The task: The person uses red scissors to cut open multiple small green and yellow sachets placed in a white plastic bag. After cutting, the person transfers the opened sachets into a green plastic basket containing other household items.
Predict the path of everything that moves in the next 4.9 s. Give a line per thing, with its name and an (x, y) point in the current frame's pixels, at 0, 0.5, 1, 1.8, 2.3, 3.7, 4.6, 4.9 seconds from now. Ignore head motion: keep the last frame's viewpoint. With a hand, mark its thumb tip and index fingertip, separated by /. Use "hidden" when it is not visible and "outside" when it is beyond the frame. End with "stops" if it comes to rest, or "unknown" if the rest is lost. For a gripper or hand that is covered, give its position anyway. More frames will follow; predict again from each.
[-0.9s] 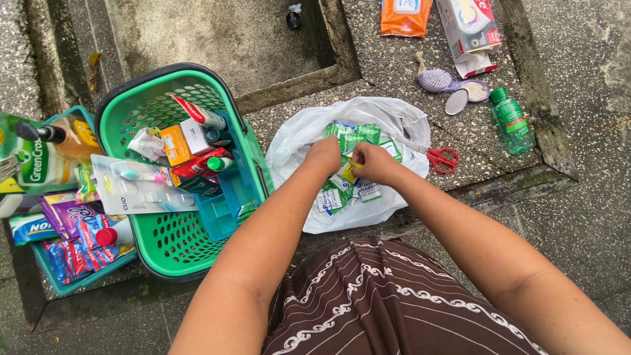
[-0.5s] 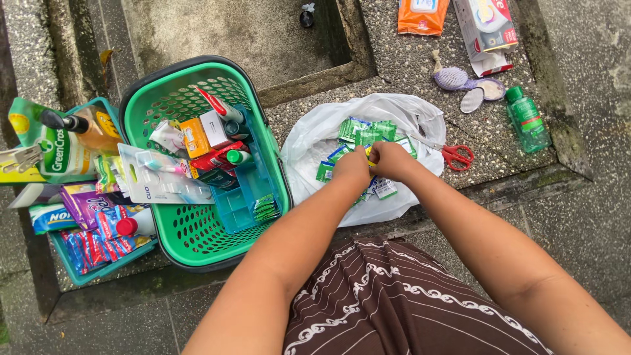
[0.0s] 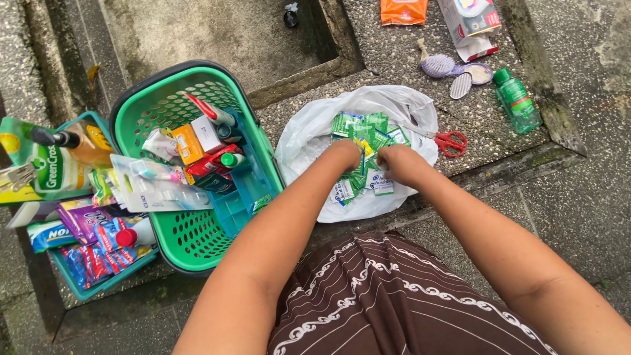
bunch of yellow and white sachets: (364, 148) (348, 132) (357, 134) (328, 126) (268, 148) hidden hidden hidden
left hand: (345, 167)/(346, 161) (340, 146)/(343, 125) (355, 140)/(356, 126) (342, 138)/(337, 118) (282, 163)/(264, 129) (269, 187)/(274, 186) (270, 201)/(273, 201) (250, 192)/(251, 188)
right hand: (385, 179)/(380, 164) (380, 166)/(385, 158) (371, 132)/(376, 127) (340, 124)/(347, 117) (267, 159)/(260, 127) (287, 183)/(273, 190) (394, 165)/(391, 143) (382, 154)/(378, 143)

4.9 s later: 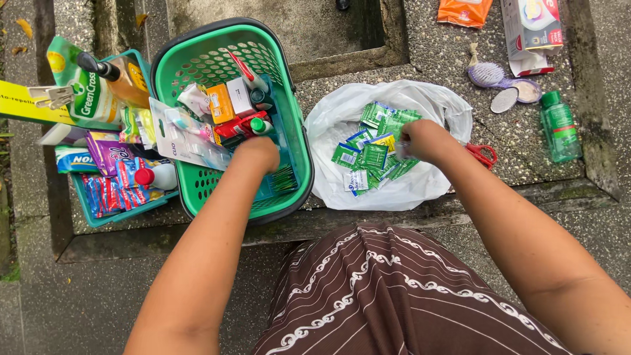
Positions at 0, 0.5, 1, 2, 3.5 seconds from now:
bunch of white, yellow and blue sachets: (402, 149) (395, 144) (414, 134) (359, 108) hidden
left hand: (267, 163)/(269, 159) (361, 174)/(366, 165) (357, 179)/(354, 167) (335, 111)/(342, 88) (267, 139)/(270, 118)
right hand: (407, 155)/(406, 142) (396, 151)/(400, 136) (415, 136)/(418, 124) (368, 107)/(365, 88) (291, 161)/(289, 157)

